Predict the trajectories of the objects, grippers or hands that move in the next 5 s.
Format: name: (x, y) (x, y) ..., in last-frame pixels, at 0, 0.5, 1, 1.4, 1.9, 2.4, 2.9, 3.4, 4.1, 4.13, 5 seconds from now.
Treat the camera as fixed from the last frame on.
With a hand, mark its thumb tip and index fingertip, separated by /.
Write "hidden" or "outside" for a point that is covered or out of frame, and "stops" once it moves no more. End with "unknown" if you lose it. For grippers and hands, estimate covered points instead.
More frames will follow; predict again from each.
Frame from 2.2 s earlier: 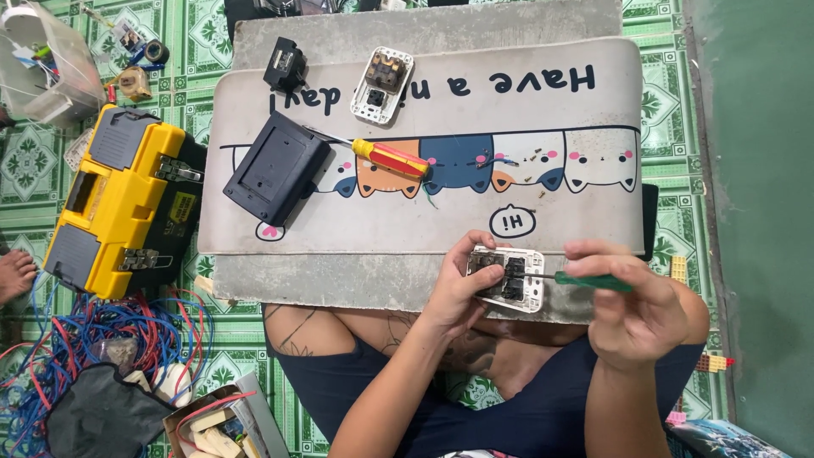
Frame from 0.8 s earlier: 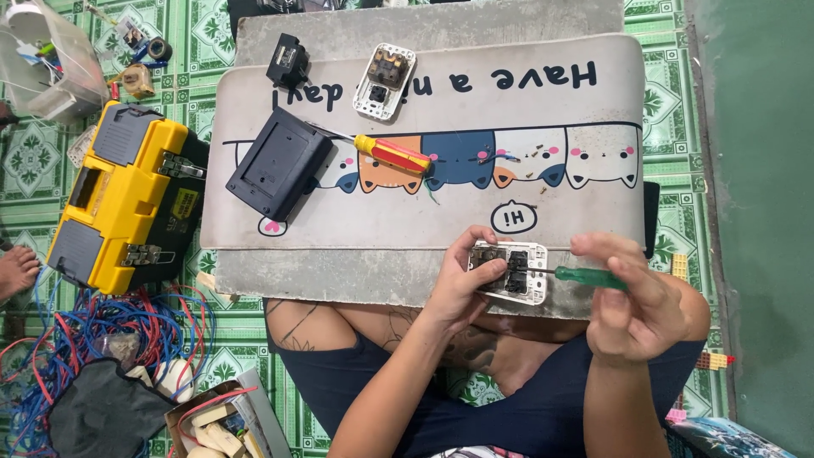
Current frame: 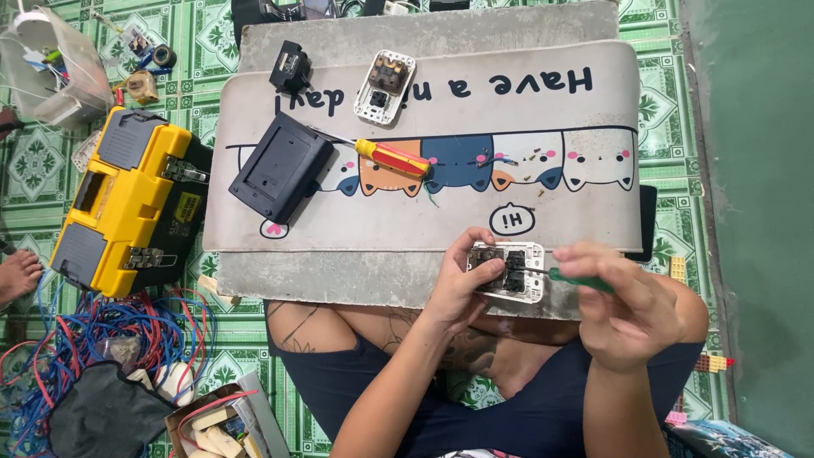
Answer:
white socket plate with black modules: (506, 271) (509, 271) (506, 271) (507, 271) (509, 271) (508, 270) (509, 270) (507, 271) (492, 254) (493, 254) (501, 257)
green-handled screwdriver: (570, 276) (574, 275) (573, 274) (574, 279) (569, 285) (568, 285) (571, 283) (645, 209) (560, 158) (560, 157) (595, 285)
left hand: (502, 262)/(490, 247) (503, 263)/(491, 247) (500, 263)/(489, 247) (501, 263)/(490, 248) (502, 263)/(491, 248) (502, 262)/(490, 247) (504, 262)/(491, 248) (501, 262)/(489, 248) (476, 248)/(475, 230) (476, 248)/(476, 230) (487, 256)/(475, 242)
right hand: (585, 289)/(604, 262) (586, 277)/(603, 268) (580, 287)/(607, 260) (572, 306)/(591, 273) (606, 306)/(600, 273) (602, 311)/(593, 269) (578, 290)/(590, 271) (618, 194)/(616, 193) (549, 155)/(543, 150) (550, 156)/(546, 150) (542, 272)/(542, 270)

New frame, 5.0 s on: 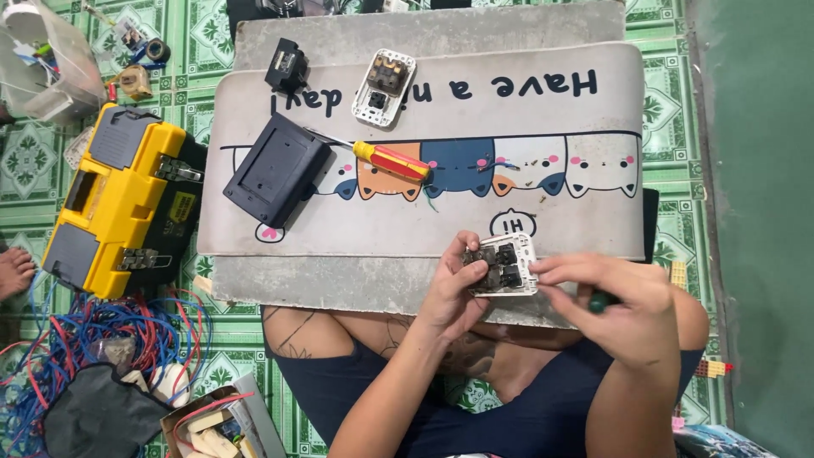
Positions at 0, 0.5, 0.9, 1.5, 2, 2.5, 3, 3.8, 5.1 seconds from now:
green-handled screwdriver: (596, 302) (579, 289) (574, 288) (573, 288) (571, 286) (573, 286) (571, 284) (569, 280) (640, 291)
right hand: (542, 286)/(542, 284) (544, 280)/(538, 277) (539, 282)/(535, 277) (544, 279)/(539, 274) (545, 279)/(536, 277) (542, 280)/(537, 275) (546, 278)/(537, 274) (543, 280)/(544, 277) (647, 304)/(675, 274)

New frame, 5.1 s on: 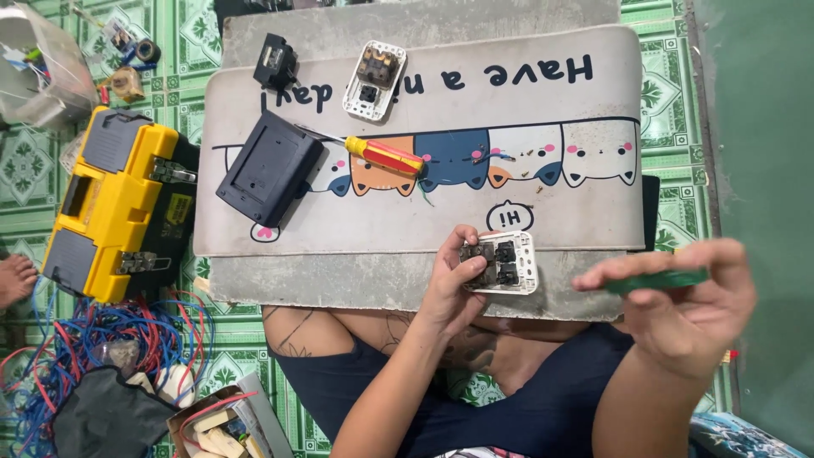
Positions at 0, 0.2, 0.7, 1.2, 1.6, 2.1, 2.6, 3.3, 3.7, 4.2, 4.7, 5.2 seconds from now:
white socket plate with black modules: (499, 262) (498, 263) (496, 262) (499, 261) (499, 259) (496, 258) (497, 258) (498, 259) (502, 259) (499, 257) (470, 235) (462, 237)
green-handled screwdriver: (636, 282) (602, 274) (577, 267) (580, 265) (576, 269) (571, 266) (576, 262) (668, 310) (567, 291) (607, 227) (578, 193) (549, 159)
left hand: (482, 261)/(471, 245) (482, 260)/(471, 244) (480, 260)/(470, 244) (483, 260)/(472, 243) (482, 257)/(470, 242) (481, 256)/(469, 241) (480, 256)/(469, 241) (482, 257)/(470, 242) (489, 260)/(473, 246) (485, 260)/(468, 250) (468, 238)/(442, 234) (454, 234)/(435, 229)
right hand: (643, 295)/(671, 264) (603, 279)/(617, 269) (569, 281)/(593, 258) (569, 276)/(599, 254) (557, 280)/(591, 263) (567, 269)/(621, 236) (577, 268)/(607, 248) (659, 322)/(685, 292) (535, 286)/(529, 274) (574, 220)/(575, 221) (561, 191)/(556, 173) (544, 160)/(534, 154)

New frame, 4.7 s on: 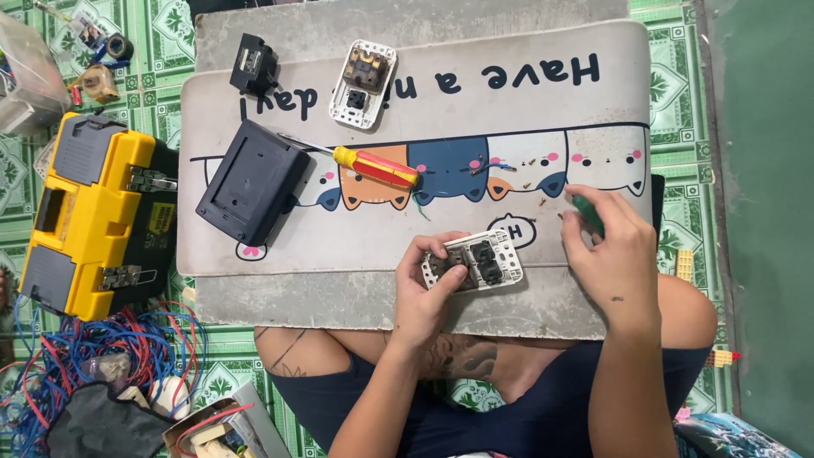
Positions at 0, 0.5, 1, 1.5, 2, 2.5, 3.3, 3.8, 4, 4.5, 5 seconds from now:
white socket plate with black modules: (472, 262) (463, 263) (458, 269) (475, 276) (481, 280) (480, 279) (479, 277) stops
green-handled screwdriver: (586, 212) (554, 174) (582, 247) (582, 316) (556, 309) (550, 306) (548, 301) (547, 301) (546, 300) (545, 297) (543, 292)
left hand: (470, 266)/(442, 260) (454, 261)/(434, 253) (448, 265)/(430, 252) (469, 274)/(445, 261) (482, 280)/(453, 270) (485, 280)/(457, 271) (485, 279)/(456, 272) (486, 279)/(459, 272) stops
right hand: (567, 210)/(563, 191) (548, 174)/(538, 168) (537, 246)/(542, 249) (530, 303)/(531, 306) (521, 292)/(518, 297) (522, 287)/(514, 293) (519, 286)/(515, 291) (520, 286)/(518, 289) (521, 286)/(517, 288) stops

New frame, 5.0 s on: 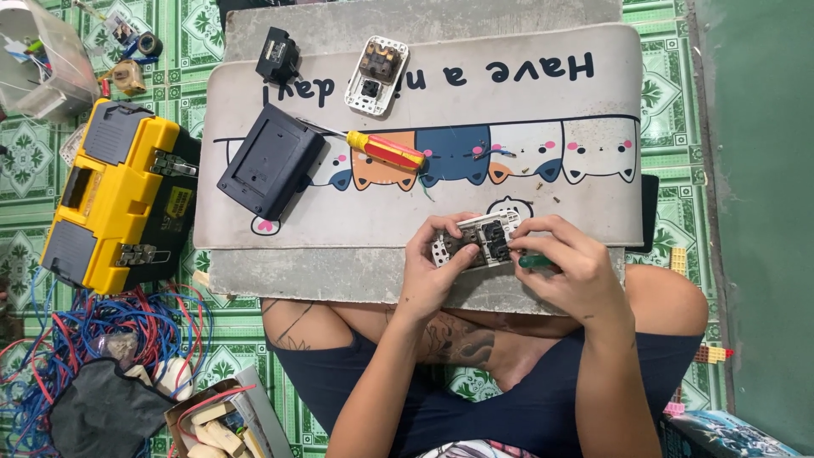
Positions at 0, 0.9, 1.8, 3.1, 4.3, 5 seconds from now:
white socket plate with black modules: (477, 242) (473, 258) (475, 259) (478, 258) (479, 254) (472, 256)
green-handled screwdriver: (533, 261) (559, 281) (557, 274) (566, 261) (554, 267) (569, 253)
left hand: (482, 245)/(459, 241) (469, 245)/(451, 238) (476, 248)/(453, 241) (479, 249)/(457, 240) (480, 246)/(456, 239) (465, 255)/(443, 227)
right hand: (517, 254)/(511, 251) (541, 286)/(557, 280) (537, 273)/(558, 273) (546, 259)/(569, 250) (526, 273)/(600, 232) (554, 262)/(600, 236)

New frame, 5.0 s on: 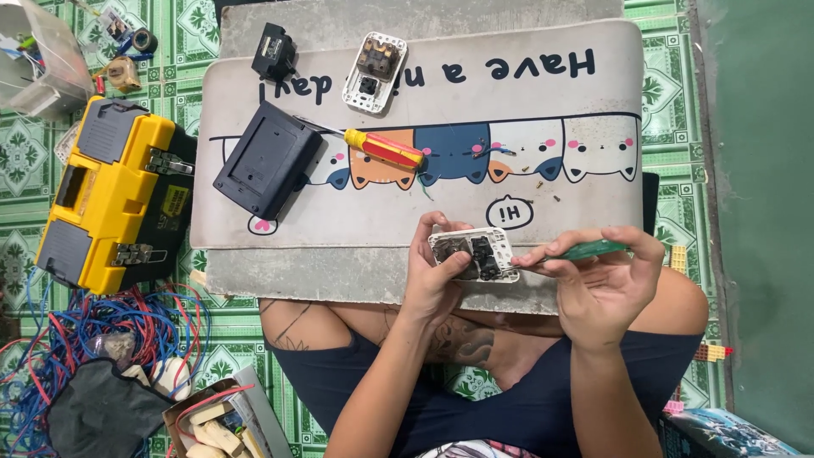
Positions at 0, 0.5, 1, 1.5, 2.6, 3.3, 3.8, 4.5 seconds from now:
left hand: (466, 255)/(444, 226) (478, 253)/(446, 225) (480, 252)/(446, 226) (480, 252)/(448, 225) (471, 250)/(448, 233) (470, 249)/(448, 236) (483, 248)/(451, 230) (482, 246)/(449, 230)
right hand: (557, 263)/(605, 237) (546, 255)/(605, 233) (550, 248)/(607, 224) (551, 248)/(607, 223) (588, 262)/(596, 228) (584, 265)/(592, 246) (580, 252)/(623, 223) (587, 269)/(595, 242)

